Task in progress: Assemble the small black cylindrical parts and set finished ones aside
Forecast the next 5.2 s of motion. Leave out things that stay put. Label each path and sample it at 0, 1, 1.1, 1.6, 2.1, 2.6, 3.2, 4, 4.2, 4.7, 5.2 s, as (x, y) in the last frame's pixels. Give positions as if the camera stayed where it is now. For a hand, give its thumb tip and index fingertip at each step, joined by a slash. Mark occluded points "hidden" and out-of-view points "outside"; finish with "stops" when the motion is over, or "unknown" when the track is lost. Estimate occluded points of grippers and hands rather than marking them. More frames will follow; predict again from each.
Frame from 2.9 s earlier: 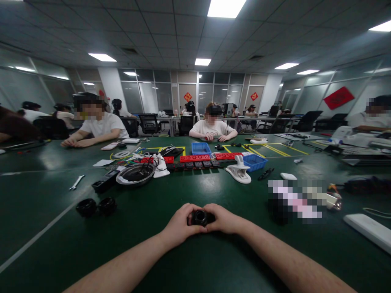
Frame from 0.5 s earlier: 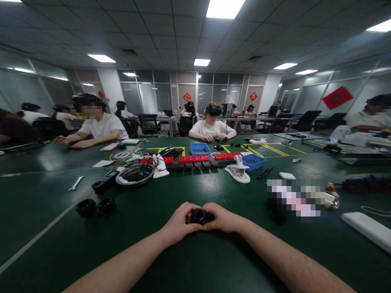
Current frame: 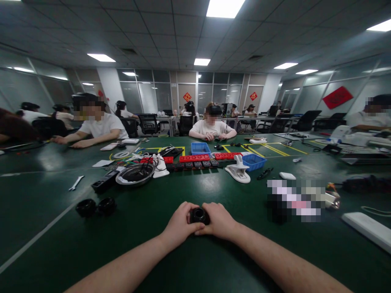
right hand: (197, 235)/(203, 216) (205, 230)/(204, 220) (203, 230)/(206, 220) (199, 238)/(201, 214) (206, 229)/(201, 219) (199, 231)/(203, 218) (204, 231)/(201, 219) (200, 234)/(204, 220) (197, 235)/(205, 218) (206, 231)/(201, 219) (203, 232)/(204, 218)

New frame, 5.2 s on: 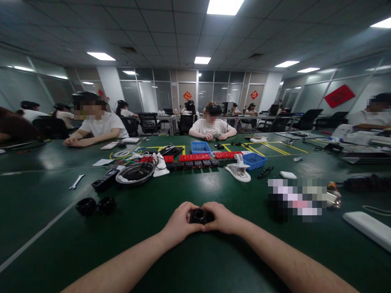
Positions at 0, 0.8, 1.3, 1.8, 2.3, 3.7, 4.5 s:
black cylindrical threaded body: (199, 215) (199, 215) (200, 214) (199, 214) (199, 213) (197, 218) (174, 212)
black ring collar: (200, 216) (201, 216) (201, 216) (200, 216) (200, 215) (199, 214) (210, 206)
left hand: (204, 229)/(199, 213) (202, 227)/(201, 211) (204, 228)/(200, 212) (202, 225)/(200, 210) (202, 225)/(201, 210) (203, 231)/(199, 218) (182, 219)/(176, 209)
right hand: (202, 231)/(203, 217) (205, 229)/(201, 218) (203, 231)/(202, 217) (200, 235)/(200, 214) (205, 227)/(200, 218) (195, 224)/(196, 213) (209, 210)/(211, 202)

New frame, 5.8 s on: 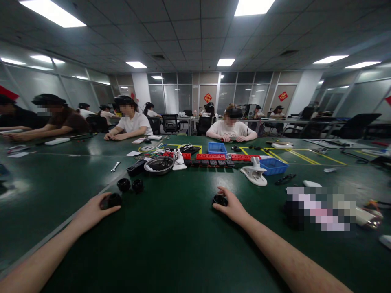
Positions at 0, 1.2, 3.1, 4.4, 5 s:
black ring collar: (220, 201) (166, 202) (113, 197) stops
black cylindrical part with collar: hidden hidden hidden (232, 196) (214, 203)
left hand: (119, 202)/(110, 192) (170, 209)/(171, 198) (119, 194)/(112, 189) (219, 218)/(214, 191) (214, 211)/(217, 196)
right hand: (216, 204)/(218, 188) (225, 191)/(223, 200) (219, 196)/(224, 207) (233, 202)/(229, 189) (219, 216)/(213, 204)

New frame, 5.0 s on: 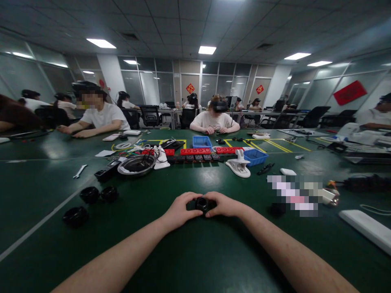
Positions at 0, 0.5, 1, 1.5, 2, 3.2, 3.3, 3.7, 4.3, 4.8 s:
left hand: (202, 213)/(204, 196) (204, 212)/(200, 200) (203, 217)/(204, 200) (206, 220)/(207, 204) (204, 216)/(203, 203) (205, 217)/(202, 204) (204, 216)/(202, 203) (203, 218)/(205, 202) (205, 220)/(205, 205) (203, 217)/(201, 204)
right hand: (207, 217)/(201, 204) (202, 217)/(206, 207) (206, 224)/(198, 204) (207, 226)/(202, 211) (199, 219)/(205, 208) (199, 221)/(206, 210) (198, 222)/(204, 208) (208, 223)/(202, 214) (206, 225)/(206, 212) (202, 228)/(200, 206)

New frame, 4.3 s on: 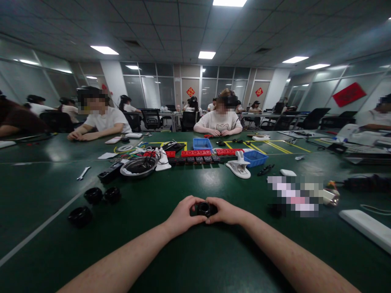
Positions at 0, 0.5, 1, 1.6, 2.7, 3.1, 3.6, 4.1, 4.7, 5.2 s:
right hand: (207, 224)/(207, 212) (203, 227)/(201, 206) (208, 222)/(202, 211) (203, 222)/(207, 209) (206, 224)/(206, 212) (200, 220)/(207, 209) (207, 222)/(204, 211) (201, 220)/(206, 208) (208, 223)/(200, 211) (205, 225)/(204, 210)

